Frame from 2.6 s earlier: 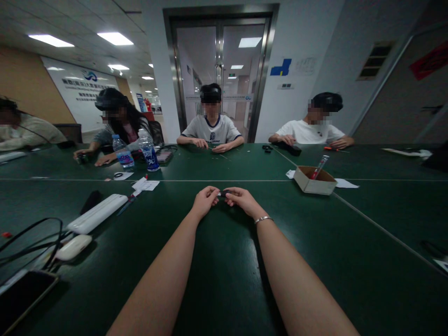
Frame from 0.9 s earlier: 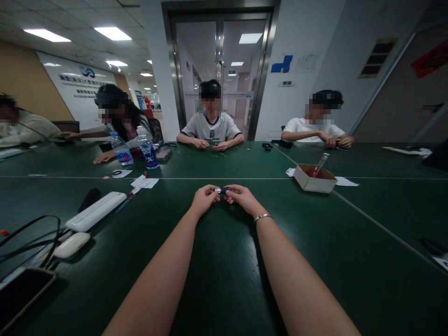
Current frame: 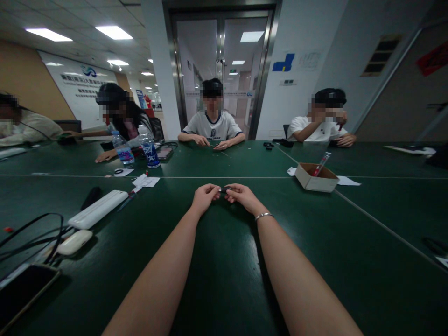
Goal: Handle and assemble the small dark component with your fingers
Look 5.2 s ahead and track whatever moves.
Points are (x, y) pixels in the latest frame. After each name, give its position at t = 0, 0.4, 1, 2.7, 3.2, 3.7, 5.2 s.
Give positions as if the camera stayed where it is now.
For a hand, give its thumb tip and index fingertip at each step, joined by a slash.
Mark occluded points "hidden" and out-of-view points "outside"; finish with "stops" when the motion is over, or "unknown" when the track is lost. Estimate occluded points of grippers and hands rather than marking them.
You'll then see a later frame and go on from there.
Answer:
small black component with metal end: (223, 190) (222, 191) (223, 193) (282, 219) (230, 192) (228, 192) (225, 192)
right hand: (224, 191)/(224, 188) (223, 193)/(223, 189) (219, 201)/(221, 199) (275, 227)/(272, 218) (224, 196)/(225, 193) (224, 199)/(224, 196) (228, 193)/(229, 187)

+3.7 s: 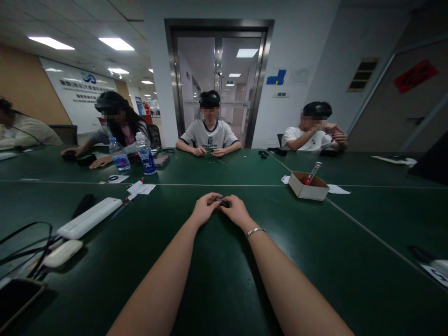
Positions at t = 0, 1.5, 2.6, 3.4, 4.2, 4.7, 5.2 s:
left hand: (220, 204)/(222, 198) (215, 195)/(213, 208) (216, 198)/(216, 196) (217, 199)/(217, 196) (216, 199)/(217, 195) (216, 198)/(217, 196) (216, 202)/(216, 196)
right hand: (220, 208)/(219, 205) (223, 203)/(224, 196) stops

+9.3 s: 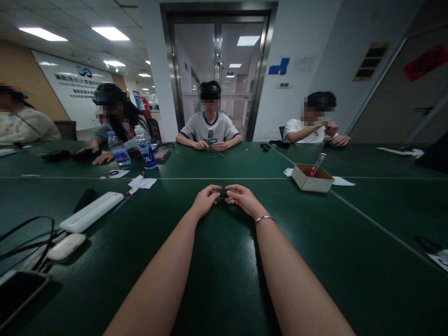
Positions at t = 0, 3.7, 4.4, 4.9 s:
right hand: (225, 193)/(226, 189) (296, 206)/(294, 195) (225, 189)/(227, 186) (228, 188)/(227, 185)

